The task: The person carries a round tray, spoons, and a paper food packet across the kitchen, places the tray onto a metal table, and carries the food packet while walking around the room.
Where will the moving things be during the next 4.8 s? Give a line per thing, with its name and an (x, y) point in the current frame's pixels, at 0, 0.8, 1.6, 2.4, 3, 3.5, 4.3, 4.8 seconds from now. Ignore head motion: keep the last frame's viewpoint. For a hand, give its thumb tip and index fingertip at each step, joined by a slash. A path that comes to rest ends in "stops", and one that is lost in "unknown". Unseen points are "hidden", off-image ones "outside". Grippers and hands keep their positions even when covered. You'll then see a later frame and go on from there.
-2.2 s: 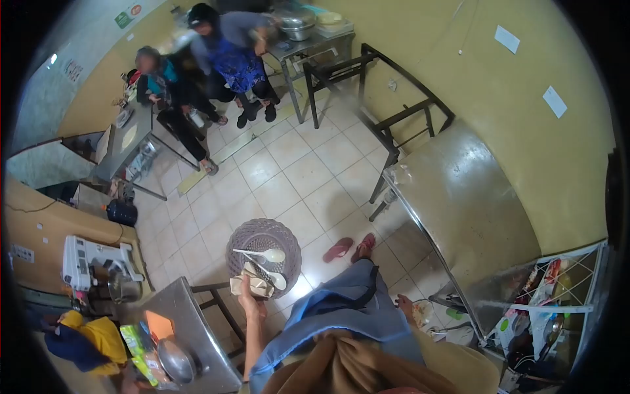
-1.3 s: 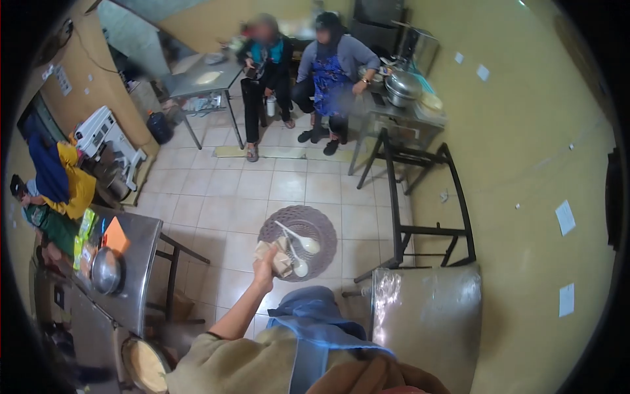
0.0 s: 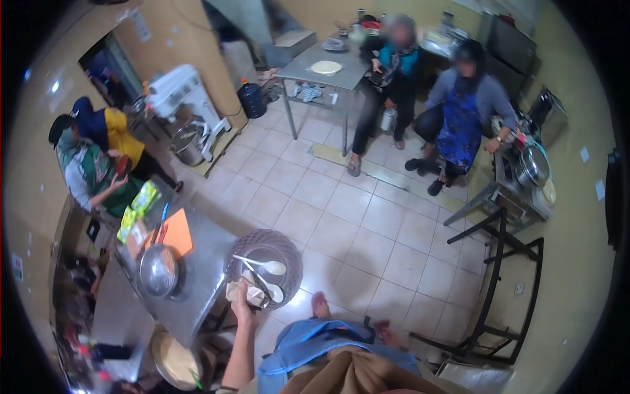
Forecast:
round brown woven tray: (265, 268) (313, 213) (282, 187) (267, 132) (276, 115) (261, 101) (269, 61) (271, 51)
white plastic spoon: (264, 264) (311, 211) (281, 185) (267, 131) (275, 114) (260, 100) (269, 60) (269, 57)
white plastic spoon: (269, 287) (319, 229) (290, 199) (268, 142) (281, 123) (265, 105) (267, 64) (270, 60)
brown paper food packet: (247, 293) (303, 240) (276, 206) (253, 144) (271, 126) (256, 108) (258, 64) (263, 60)
left hand: (243, 286)/(246, 283) (296, 232)/(295, 232) (268, 198)/(269, 202) (251, 134)/(252, 142) (266, 118)/(266, 126) (252, 101)/(253, 109) (256, 60)/(258, 65) (260, 54)/(263, 61)
right hand: (384, 334)/(383, 330) (428, 248)/(426, 245) (380, 219)/(377, 218) (364, 221)/(361, 222) (366, 135)/(366, 136) (316, 109)/(314, 110) (304, 63)/(303, 61) (277, 48)/(276, 45)

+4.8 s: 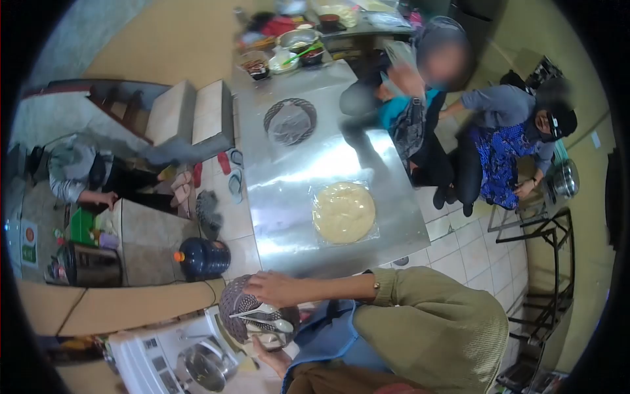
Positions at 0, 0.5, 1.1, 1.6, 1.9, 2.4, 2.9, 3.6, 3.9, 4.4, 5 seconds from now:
round brown woven tray: (254, 309) (244, 262) (204, 245) (186, 245) (181, 235) (187, 189) (202, 150) (234, 113) (256, 132) (284, 173) (304, 141)
white plastic spoon: (256, 311) (234, 261) (189, 240) (173, 241) (166, 223) (190, 156) (265, 126) (273, 170) (275, 173) (281, 227) (279, 222)
white plastic spoon: (272, 322) (251, 282) (202, 265) (187, 264) (183, 252) (186, 201) (197, 160) (223, 122) (242, 139) (271, 174) (295, 143)
brown paper food packet: (269, 339) (241, 292) (182, 264) (166, 264) (163, 255) (167, 198) (180, 155) (209, 112) (229, 122) (266, 152) (287, 126)
left hand: (253, 340)/(256, 327) (226, 286)/(233, 280) (177, 257)/(182, 254) (162, 258)/(167, 256) (159, 248)/(164, 246) (164, 192)/(169, 194) (179, 148)/(184, 151) (210, 105)/(216, 108) (231, 117)/(238, 119) (269, 148)/(274, 154) (291, 123)/(295, 125)
right hand: (263, 301)/(249, 290) (250, 275)/(241, 253) (200, 258)/(192, 241) (182, 253)/(178, 239) (174, 232)/(171, 224) (190, 165)/(190, 162) (258, 126)/(266, 122) (267, 164)/(276, 166) (269, 166)/(275, 167) (279, 218)/(285, 219) (279, 213)/(283, 215)

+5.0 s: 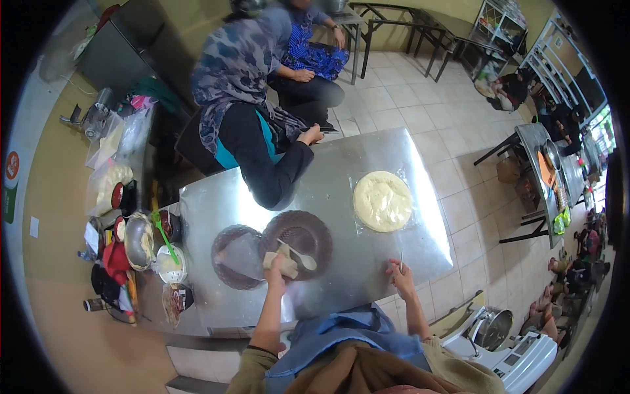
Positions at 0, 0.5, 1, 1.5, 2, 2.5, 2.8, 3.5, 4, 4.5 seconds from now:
white plastic spoon: (402, 263) (405, 249) (398, 211) (431, 170) (428, 154) (424, 153) (423, 151) (422, 150) (423, 153) (418, 149)
brown paper food packet: (282, 262) (275, 302) (373, 250) (407, 183) (419, 169) stops
left hand: (281, 256)/(278, 254) (272, 294)/(272, 290) (373, 248)/(373, 245) (407, 182)/(408, 181) (419, 162)/(420, 160) stops
right hand: (394, 264)/(391, 261) (399, 240)/(406, 234) (389, 210)/(388, 209) (436, 159)/(426, 155) (437, 152)/(427, 149) (431, 151)/(426, 151) stops

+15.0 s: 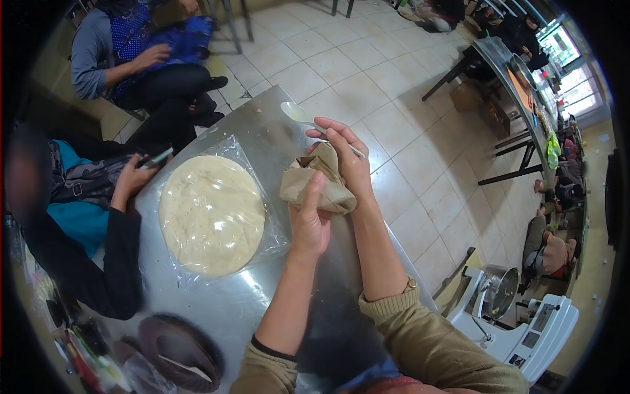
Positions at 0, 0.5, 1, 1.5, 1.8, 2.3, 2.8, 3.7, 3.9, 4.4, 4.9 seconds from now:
white plastic spoon: (314, 123) (315, 124) (310, 119) (300, 135) (326, 109) (313, 133) (348, 170) (373, 308) (319, 352) outside outside
brown paper food packet: (317, 182) (317, 183) (320, 183) (323, 181) (327, 177) (316, 211) hidden hidden hidden hidden outside
left hand: (316, 177)/(312, 161) (315, 177)/(313, 160) (320, 180)/(315, 165) (311, 179)/(316, 171) (312, 179)/(319, 174) (308, 221)/(310, 201) unknown
right hand: (331, 130)/(319, 121) (331, 130)/(319, 122) (336, 126)/(326, 116) (338, 126)/(327, 114) (349, 130)/(336, 115) (332, 125)/(321, 116) (381, 157)/(366, 142) (400, 326)/(375, 303) (348, 366)/(327, 348) outside outside

